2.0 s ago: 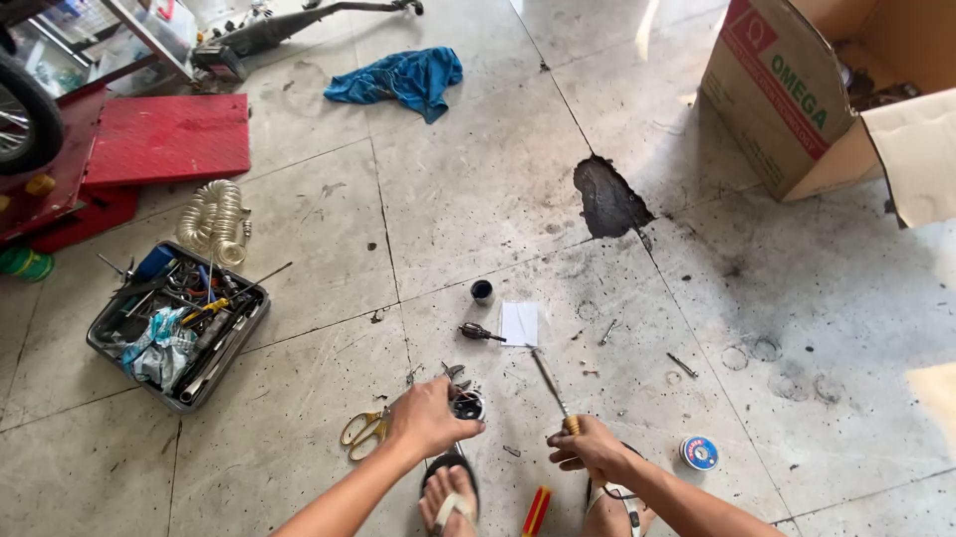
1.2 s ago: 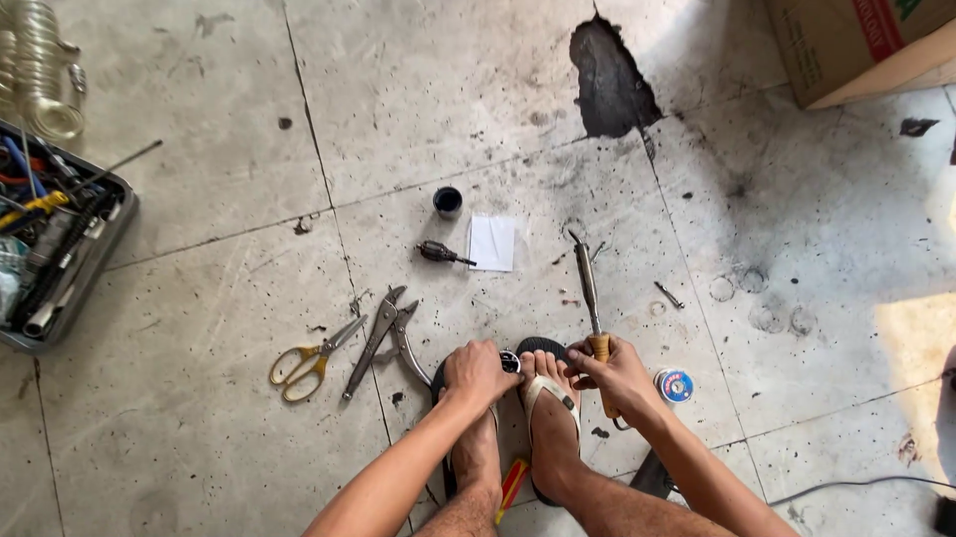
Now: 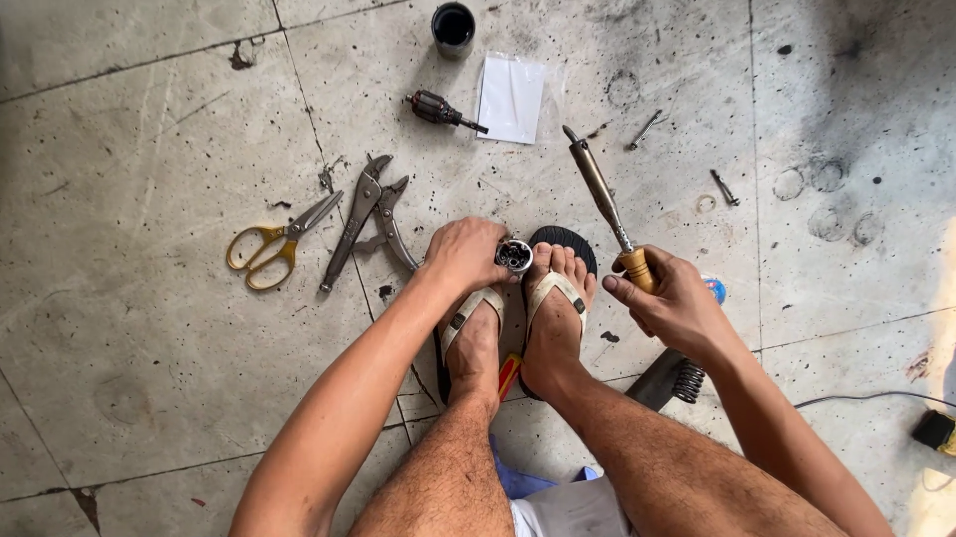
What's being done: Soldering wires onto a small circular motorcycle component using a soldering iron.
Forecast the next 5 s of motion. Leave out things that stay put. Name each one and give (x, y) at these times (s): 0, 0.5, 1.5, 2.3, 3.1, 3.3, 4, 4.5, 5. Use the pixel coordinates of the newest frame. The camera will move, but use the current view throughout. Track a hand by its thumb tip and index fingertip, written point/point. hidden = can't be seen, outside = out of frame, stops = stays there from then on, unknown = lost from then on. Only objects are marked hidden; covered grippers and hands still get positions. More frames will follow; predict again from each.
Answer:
soldering iron with wooden handle: (620, 236) (572, 196) (660, 244) (601, 264) stops
left hand: (511, 278)/(498, 243) (501, 257)/(507, 248) (471, 266)/(471, 263) (475, 274)/(466, 279) stops
right hand: (607, 283)/(615, 277) (549, 276)/(570, 248) (695, 270)/(703, 266) (640, 273)/(632, 240) stops

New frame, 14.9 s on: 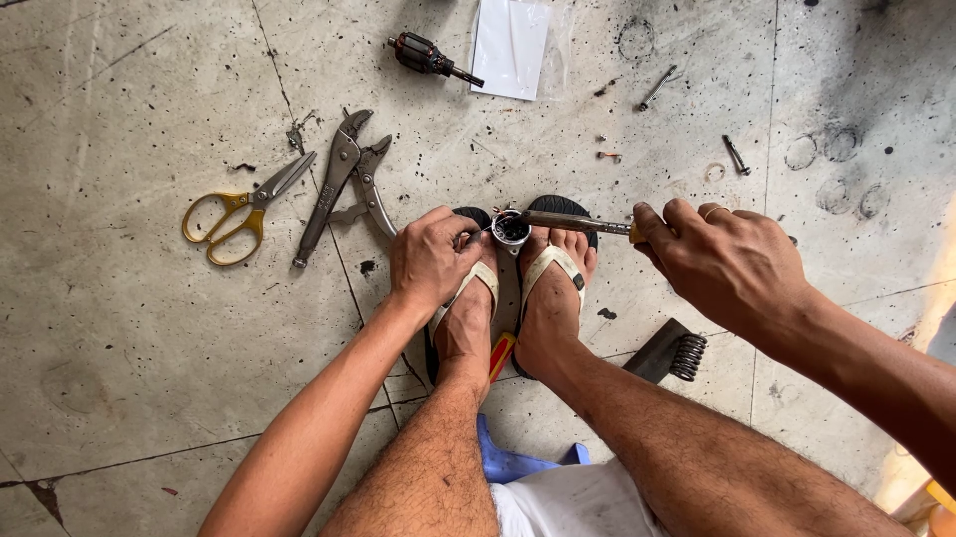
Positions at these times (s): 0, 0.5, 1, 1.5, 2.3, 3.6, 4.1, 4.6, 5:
soldering iron with wooden handle: (612, 227) (631, 197) (587, 236) (625, 230) (622, 236) (611, 230) stops
left hand: (478, 235)/(472, 232) (540, 264)/(539, 252) (565, 291)/(567, 286) (442, 255)/(450, 239) (473, 236)/(467, 231) (472, 236)/(469, 225) (474, 241)/(476, 226) stops
right hand: (668, 238)/(648, 202) (612, 285)/(647, 248) (620, 282)/(625, 267) (649, 273)/(665, 254) (661, 251)/(669, 225) (653, 238)/(648, 212) (654, 239)/(650, 216) stops

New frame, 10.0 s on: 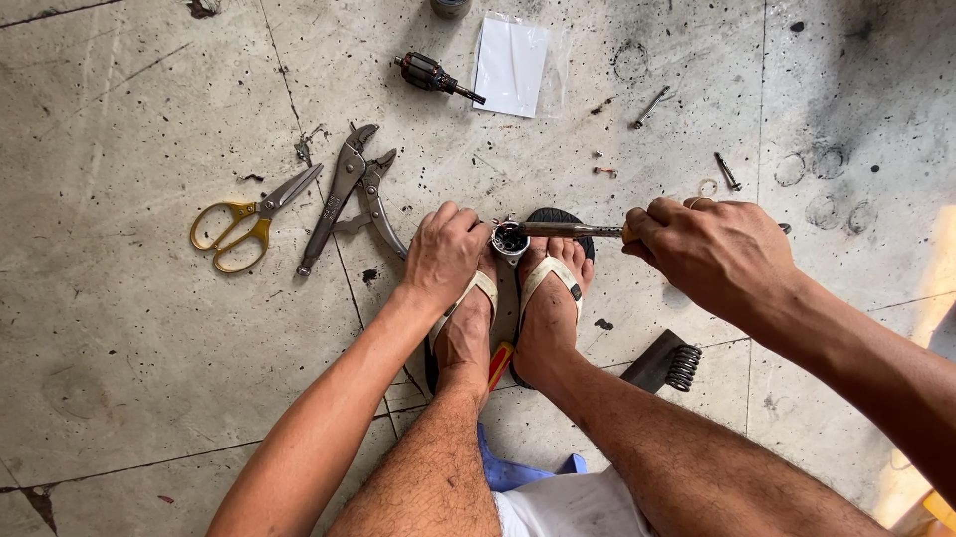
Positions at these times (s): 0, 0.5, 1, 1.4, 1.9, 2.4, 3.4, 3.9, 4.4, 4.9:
soldering iron with wooden handle: (606, 231) (606, 233) (606, 232) (605, 231) (606, 230) (606, 229) (722, 268) (725, 238) (714, 241) (739, 220)
left hand: (475, 229)/(478, 237) (484, 230)/(483, 238) (489, 234)/(497, 233) (485, 240)/(496, 226) (483, 236)/(488, 224) (488, 234)/(490, 224) (473, 223)/(476, 215) stops
right hand: (636, 246)/(647, 227) (639, 246)/(641, 225) (635, 246)/(642, 227) (638, 244)/(638, 224) (637, 244)/(647, 225) (636, 244)/(647, 225) (744, 278)/(742, 310) (755, 255)/(754, 280) (748, 257)/(743, 271) (779, 239)/(776, 247)

